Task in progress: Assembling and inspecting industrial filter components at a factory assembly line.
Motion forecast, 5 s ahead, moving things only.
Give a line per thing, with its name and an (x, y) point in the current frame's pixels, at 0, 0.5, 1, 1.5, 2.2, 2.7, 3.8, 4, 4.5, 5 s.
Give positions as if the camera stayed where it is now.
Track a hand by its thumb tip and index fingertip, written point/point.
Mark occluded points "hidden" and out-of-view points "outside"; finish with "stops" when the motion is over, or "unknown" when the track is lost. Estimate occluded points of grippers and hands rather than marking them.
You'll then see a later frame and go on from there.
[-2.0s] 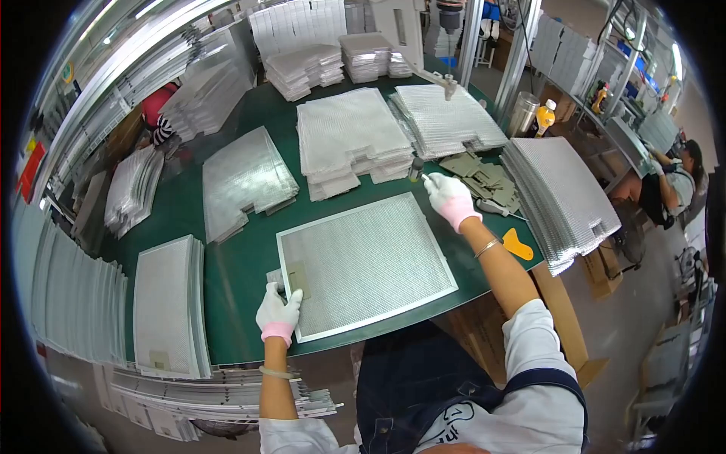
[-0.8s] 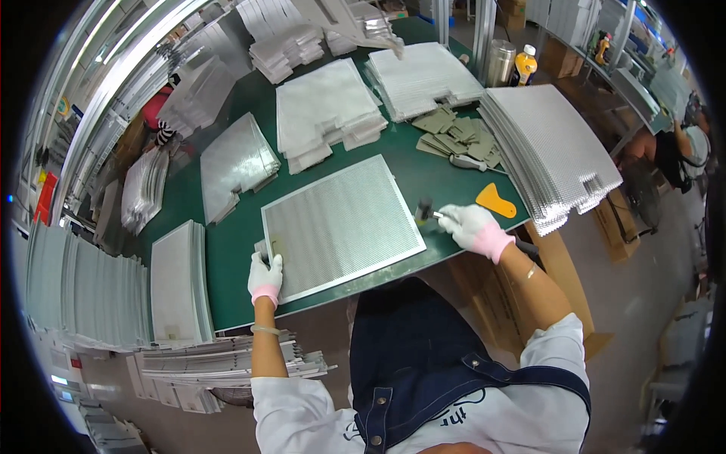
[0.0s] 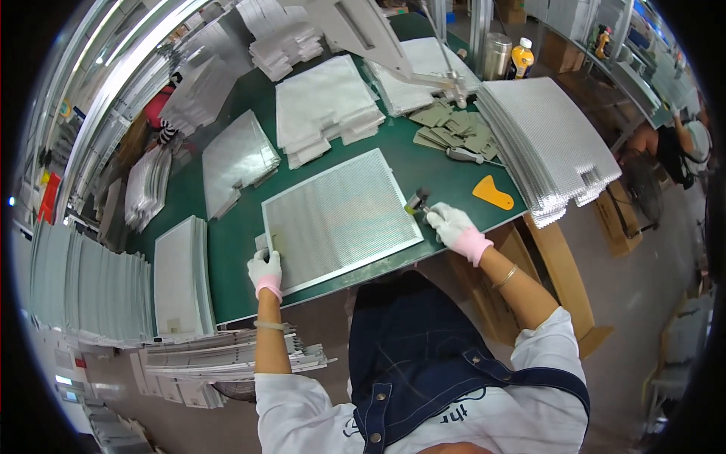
framed metal mesh filter: (338, 222) (262, 241) (186, 273) (178, 279) stops
small mallet with black handle: (437, 218) (491, 196) stops
shiny notched mesh sheet: (236, 160) (236, 160) (236, 160) (236, 160) (236, 161) (222, 154) (359, 221) stops
left hand: (276, 253)/(267, 252) (211, 294)/(213, 292) (186, 320)/(187, 324) (213, 303)/(185, 296) (219, 198)/(213, 198) (193, 172)/(191, 167) (325, 264)/(303, 247) (287, 207)/(267, 195) (306, 137)/(284, 131) (314, 137)/(291, 133)
right hand: (430, 216)/(431, 217) (478, 188)/(476, 179) (423, 205)/(418, 193) (361, 203)/(353, 188) (266, 173)/(274, 161) (263, 161)/(267, 145) (415, 235)/(429, 208) (424, 169)/(431, 150) (359, 108)/(371, 95) (364, 97)/(370, 73)

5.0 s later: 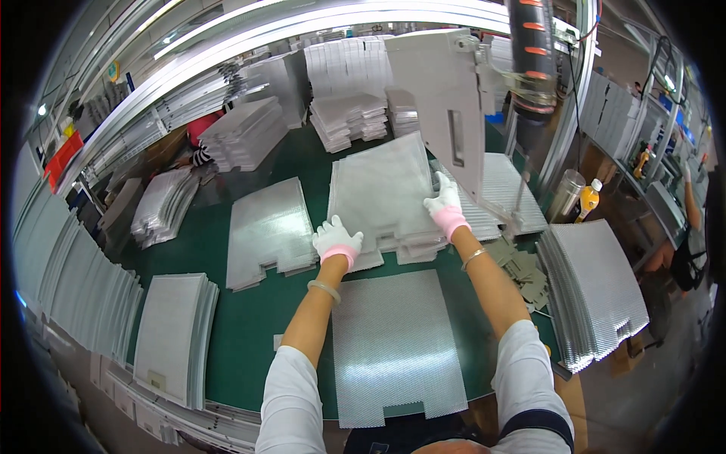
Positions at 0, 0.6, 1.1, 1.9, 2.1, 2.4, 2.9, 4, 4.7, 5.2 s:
fine notched mesh sheet: (383, 191) (374, 179) (378, 168) (379, 178) (384, 237) (390, 342) (392, 351) (392, 349) (411, 345) (411, 345)
left hand: (356, 235)/(331, 222) (342, 219)/(320, 208) (326, 203)/(319, 193) (321, 209)/(317, 197) (320, 287)/(307, 266) (333, 374)/(320, 357) (349, 385)/(329, 367) (351, 385)/(329, 360) (344, 382)/(334, 375) (344, 383)/(333, 376)
right hand: (423, 207)/(434, 180) (426, 207)/(429, 176) (430, 187)/(445, 167) (441, 196)/(441, 196) (460, 267)/(462, 266) (458, 355)/(460, 353) (459, 360)/(461, 356) (452, 364)/(463, 355) (520, 232)/(528, 229) (504, 212)/(524, 203)

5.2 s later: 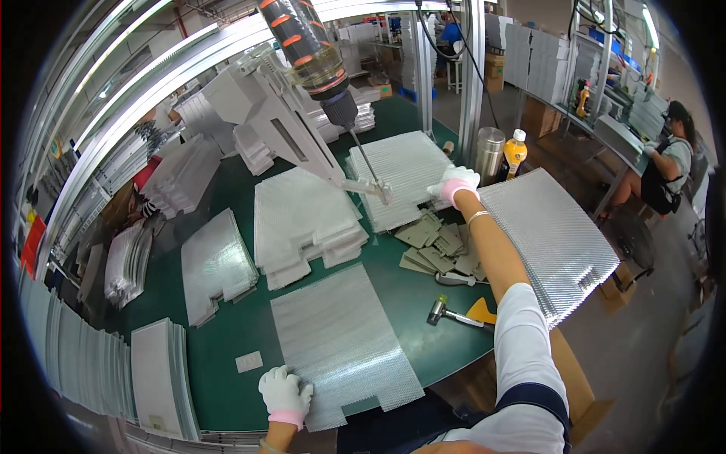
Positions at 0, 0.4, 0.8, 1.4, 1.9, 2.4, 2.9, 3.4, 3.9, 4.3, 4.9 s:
corrugated notched mesh sheet: (406, 174) (411, 170) (399, 144) (404, 141) (415, 145) (401, 147) (338, 327) (339, 344) (345, 347) stops
left hand: (311, 388)/(299, 384) (311, 390)/(298, 384) (314, 381)/(305, 376) (360, 198)/(345, 194) (379, 181)/(361, 168) (347, 174)/(335, 160) (288, 372)/(263, 347) (311, 399)/(286, 379) (317, 399)/(292, 380) stops
right hand: (431, 189)/(453, 174) (443, 171)/(457, 159) (446, 140)/(445, 133) (455, 147)/(454, 140) (456, 150)/(464, 144) (444, 160)/(454, 149) (419, 332)/(417, 322) (416, 361)/(413, 345) (420, 360)/(416, 345) (418, 359)/(415, 346) (420, 357)/(420, 343)

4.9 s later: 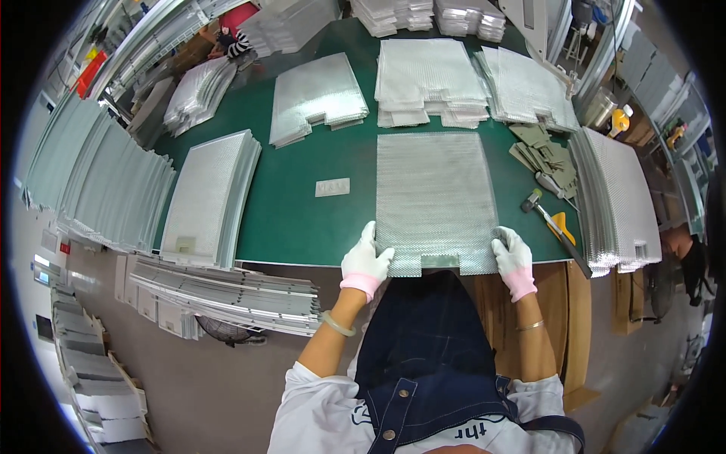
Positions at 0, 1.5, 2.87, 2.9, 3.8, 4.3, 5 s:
fine notched mesh sheet: (428, 73) (434, 70) (427, 45) (422, 39) (418, 47) (439, 173) (437, 199)
left hand: (391, 250)/(369, 224) (397, 242)/(387, 230) (388, 84)/(368, 77) (388, 83)/(368, 76) (407, 48)/(396, 32) (382, 219)/(364, 188) (385, 238)/(367, 213)
right hand: (496, 241)/(498, 230) (473, 96)/(484, 92) (472, 80)/(476, 52) (473, 82)/(477, 53) (505, 75)/(505, 69) (500, 212)/(502, 204) (494, 234)/(499, 222)

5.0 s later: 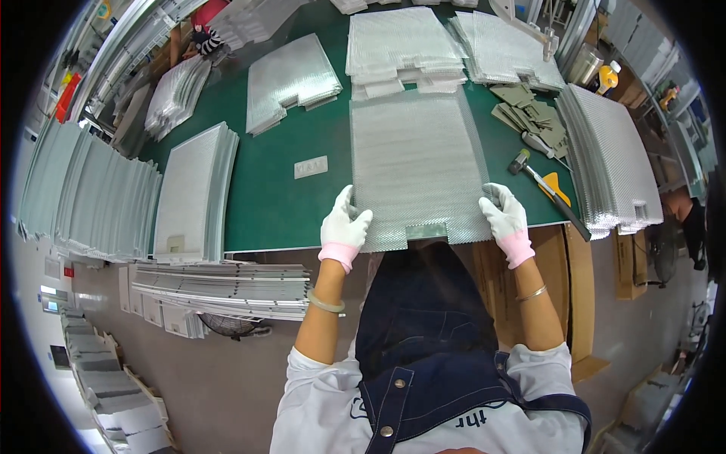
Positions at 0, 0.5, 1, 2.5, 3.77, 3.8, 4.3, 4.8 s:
coarse notched mesh sheet: (615, 153) (615, 153) (615, 153) (613, 152) (621, 163) (625, 164) (640, 142) (466, 160)
left hand: (368, 213)/(348, 190) (371, 214)/(350, 190) (374, 215)/(352, 191) (359, 203)/(352, 199) (616, 163)/(597, 139) (615, 160)/(596, 135) (595, 170)/(593, 128) (407, 240)/(391, 202)
right hand: (483, 200)/(487, 187) (481, 200)/(486, 187) (481, 202)/(486, 190) (641, 204)/(655, 199) (665, 204)/(666, 195) (664, 206)/(667, 196) (662, 215)/(657, 207) (533, 230)/(539, 215)

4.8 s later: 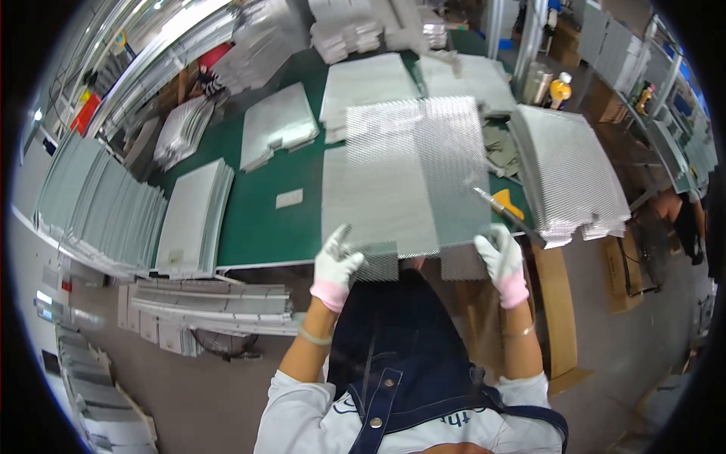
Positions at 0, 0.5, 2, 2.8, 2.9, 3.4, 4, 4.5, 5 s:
coarse notched mesh sheet: (415, 187) (372, 193) (375, 201) (372, 197) (367, 199) (375, 199) (376, 200) (382, 201) (375, 207)
flat olive plastic piece: hidden hidden hidden hidden hidden hidden hidden (485, 134) (409, 283)
left hand: (360, 257)/(348, 226) (336, 238)/(319, 222) (340, 243)/(323, 228) (340, 243)/(340, 227) (338, 238)/(335, 225) (352, 256)/(363, 263) (349, 260)/(358, 266) (350, 261)/(360, 264) (355, 263)/(366, 268)
right hand: (475, 241)/(482, 228) (426, 221)/(439, 194) (429, 228)/(444, 204) (410, 241)/(412, 218) (410, 240)/(413, 217) (410, 242)/(413, 218) (455, 128)/(466, 123) (468, 141)/(476, 131) (412, 279)/(407, 263)

